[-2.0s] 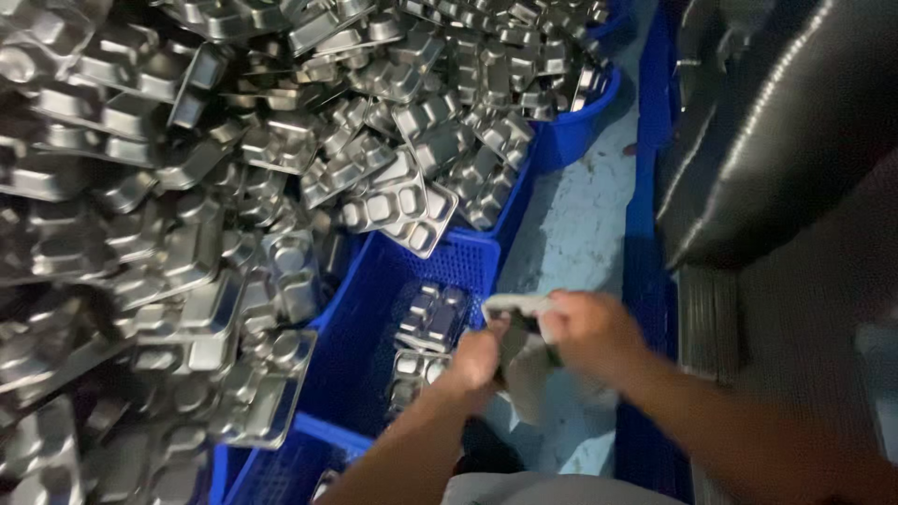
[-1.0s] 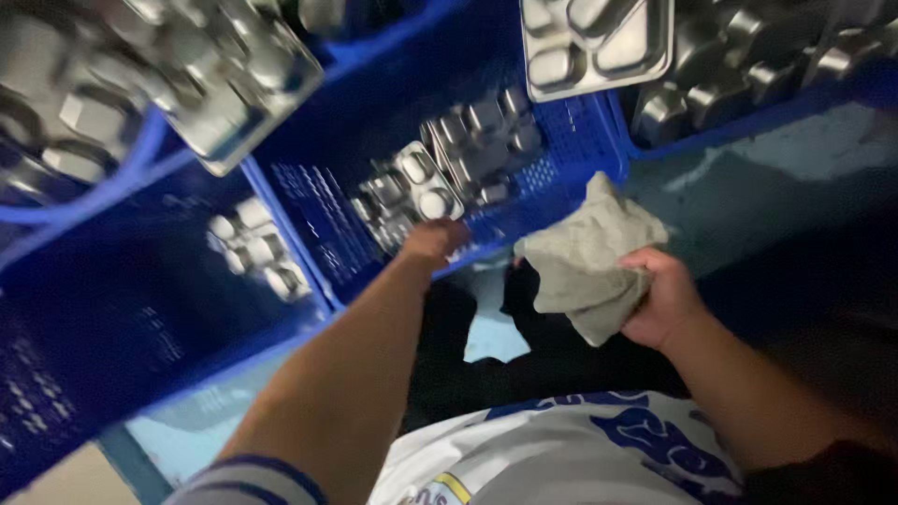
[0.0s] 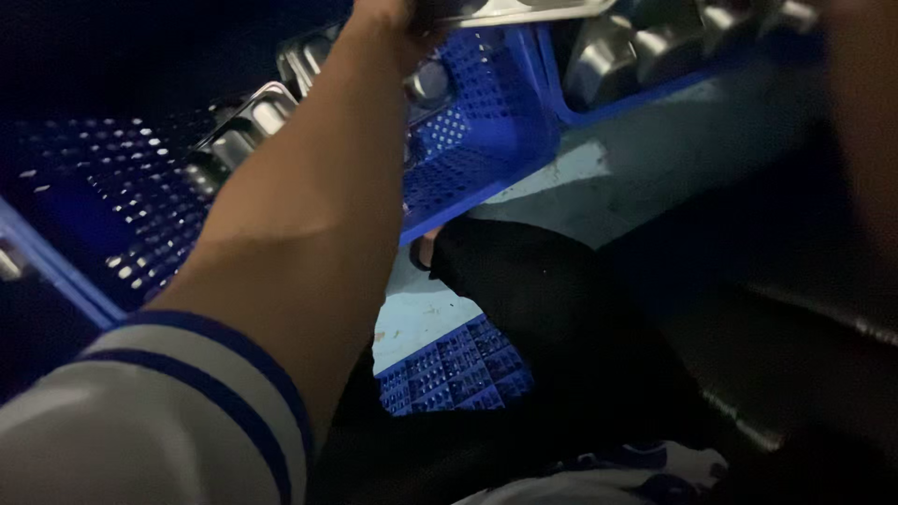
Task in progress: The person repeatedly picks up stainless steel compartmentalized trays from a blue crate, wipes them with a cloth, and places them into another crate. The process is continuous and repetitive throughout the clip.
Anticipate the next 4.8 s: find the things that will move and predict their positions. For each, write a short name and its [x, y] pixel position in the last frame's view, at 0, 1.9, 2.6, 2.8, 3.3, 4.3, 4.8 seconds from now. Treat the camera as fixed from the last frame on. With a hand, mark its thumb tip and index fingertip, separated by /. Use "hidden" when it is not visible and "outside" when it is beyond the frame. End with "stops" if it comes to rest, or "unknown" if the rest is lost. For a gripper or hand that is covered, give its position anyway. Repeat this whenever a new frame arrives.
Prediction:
grey wiping cloth: hidden [645, 83] [571, 130] [613, 161] [408, 170] outside outside
steel compartment tray: [512, 8] outside [487, 170] [510, 245] [430, 381] hidden hidden
left hand: outside outside [460, 229]/[455, 113] [470, 261]/[435, 100] [317, 116]/[439, 68] unknown
right hand: [653, 89]/[654, 58] [693, 91]/[655, 50] [609, 80]/[553, 60] [638, 84]/[565, 68] [406, 192]/[374, 37] outside outside

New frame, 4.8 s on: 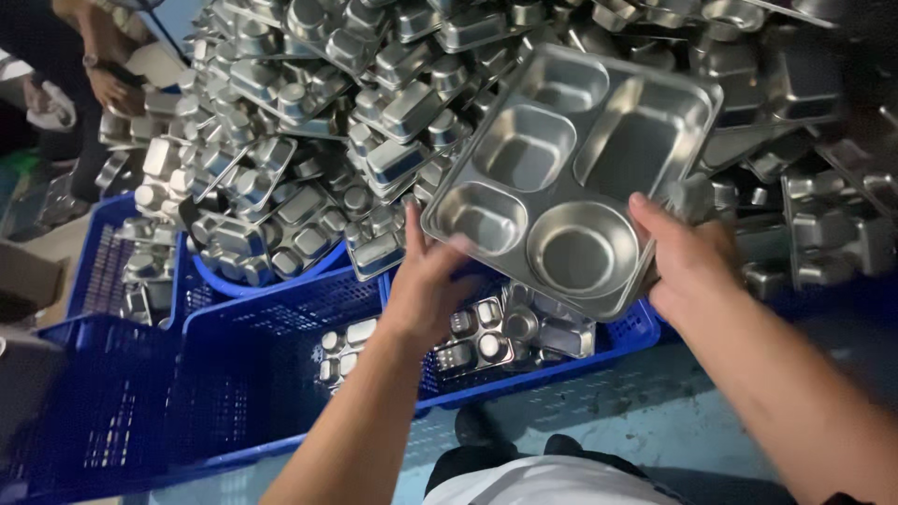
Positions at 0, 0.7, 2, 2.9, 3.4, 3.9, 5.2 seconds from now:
grey wiping cloth: [688, 203] [545, 229] outside [44, 352] [37, 319] [39, 397] [422, 385]
steel compartment tray: [575, 175] [532, 228] outside outside outside outside hidden
left hand: [472, 246]/[427, 200] [416, 240]/[441, 227] outside outside outside outside/[14, 359] [385, 334]/[381, 328]
right hand: [634, 201]/[638, 198] [531, 260]/[537, 239] outside outside/[23, 354] [6, 288]/[36, 284] [92, 361]/[106, 344] [452, 445]/[469, 435]

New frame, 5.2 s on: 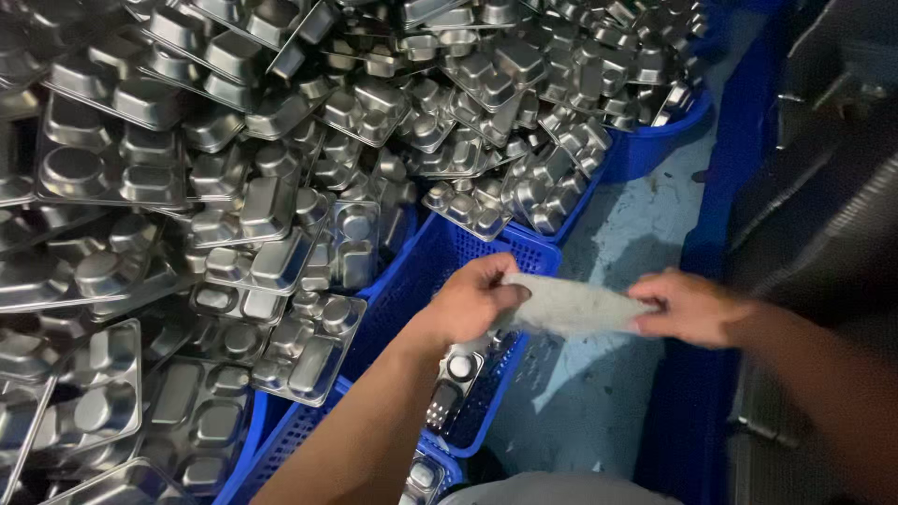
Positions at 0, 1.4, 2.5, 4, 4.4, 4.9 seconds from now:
grey wiping cloth: [575, 306] [563, 164] [551, 163] [533, 68] [511, 67] [471, 64]
steel compartment tray: [253, 260] [253, 260] [223, 226] [469, 88] [492, 105] [440, 84]
left hand: [523, 293]/[513, 295] [434, 245]/[438, 246] [236, 252]/[252, 242] [432, 181]/[439, 156] [423, 117]/[495, 107] [371, 71]/[386, 48]
right hand: [632, 322]/[626, 310] [564, 127]/[546, 151] [565, 111]/[542, 140] [527, 8]/[516, 53] outside [538, 101]/[497, 103]

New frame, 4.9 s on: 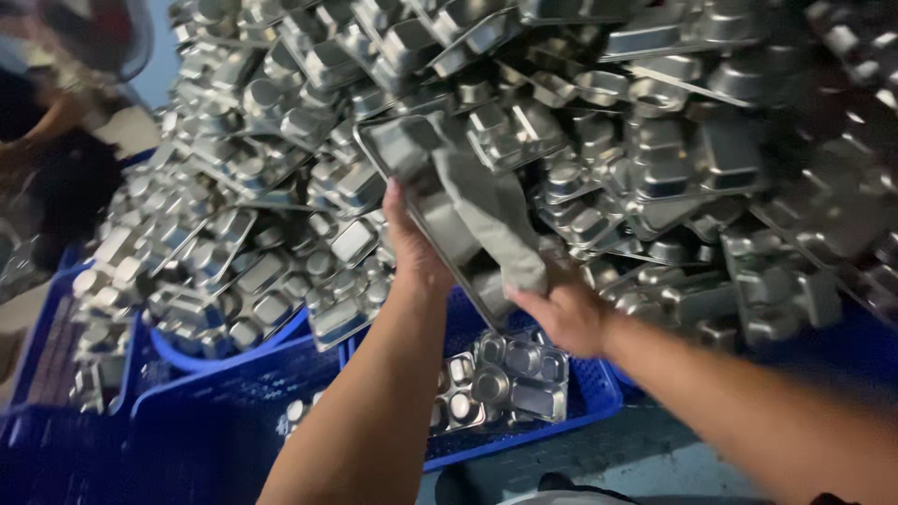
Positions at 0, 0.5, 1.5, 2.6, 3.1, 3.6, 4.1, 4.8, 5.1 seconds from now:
grey wiping cloth: [491, 217] [482, 226] hidden [280, 446] [89, 409] outside outside [302, 503] outside
steel compartment tray: [449, 217] [443, 259] [323, 433] outside outside outside outside outside hidden
left hand: [386, 182]/[445, 163] [453, 197]/[504, 213] outside [100, 433]/[117, 406] outside outside outside outside/[284, 483] outside
right hand: [516, 285]/[503, 258] [476, 261]/[485, 226] [585, 486]/[558, 395] [237, 458]/[267, 428] [67, 449]/[100, 437] outside [74, 497]/[92, 476] [347, 500]/[358, 473] outside

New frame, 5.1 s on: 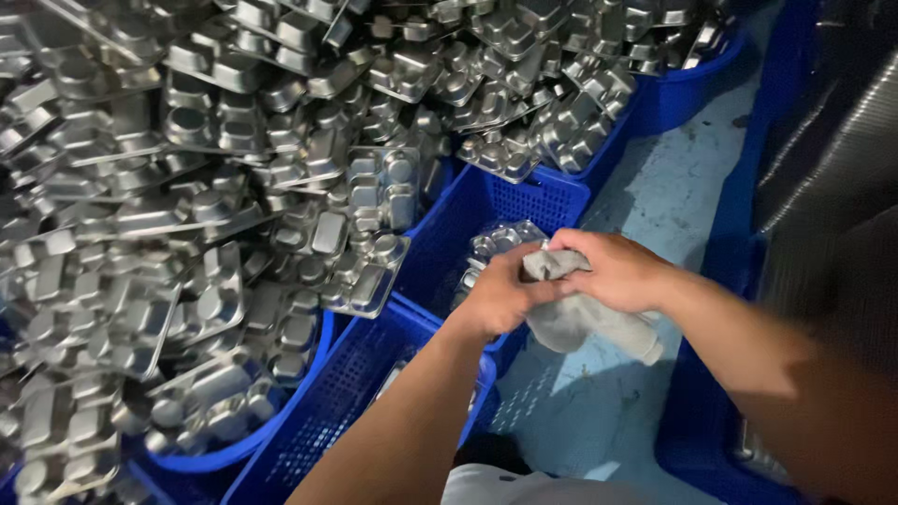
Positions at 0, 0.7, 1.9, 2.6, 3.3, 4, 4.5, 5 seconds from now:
grey wiping cloth: [582, 309] [551, 202] [600, 30] outside outside outside outside outside
left hand: [563, 287]/[559, 262] [549, 204]/[562, 187] outside/[493, 4] outside outside outside [496, 15]/[495, 18] outside
right hand: [567, 281]/[557, 257] [592, 167]/[549, 174] outside outside outside outside outside outside

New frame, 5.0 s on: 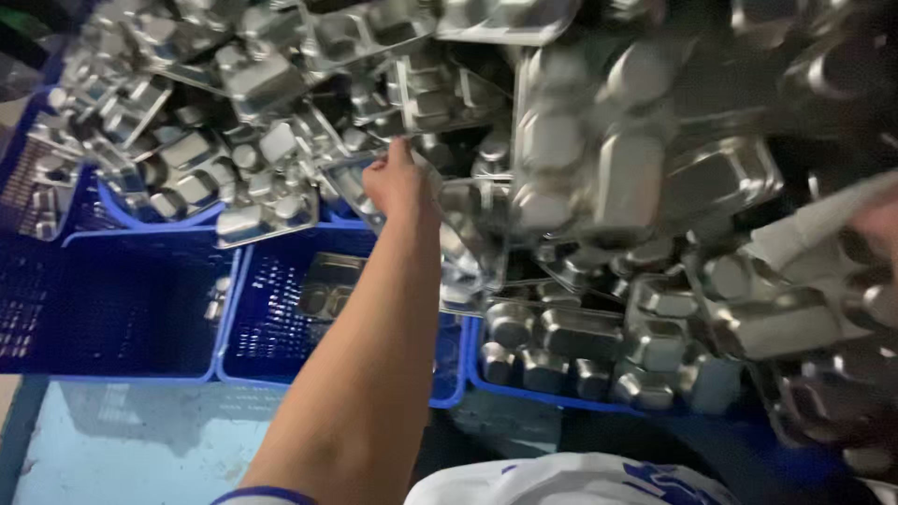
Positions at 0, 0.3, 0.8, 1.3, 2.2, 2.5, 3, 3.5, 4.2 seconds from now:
grey wiping cloth: [821, 224] [738, 181] [721, 180] [749, 200] [665, 170] [664, 177] [624, 186] [685, 165] [648, 181]
steel compartment tray: [379, 189] [398, 195] [426, 263] [408, 284] [368, 254] [359, 248] [352, 236] [342, 231] [320, 224]
left hand: [401, 138]/[394, 157] [436, 168]/[421, 178] [404, 237]/[409, 240] [379, 267]/[382, 272] [370, 266]/[367, 265] [366, 262]/[365, 260] [352, 244]/[359, 243] [345, 238]/[348, 242] [332, 237]/[344, 236]
right hand: [799, 150]/[767, 157] [796, 122]/[751, 130] [738, 133]/[712, 139] [702, 124]/[687, 124] [715, 122]/[698, 114] [713, 126]/[691, 129] [644, 141]/[632, 130] [724, 144]/[717, 137] [696, 144]/[688, 160]

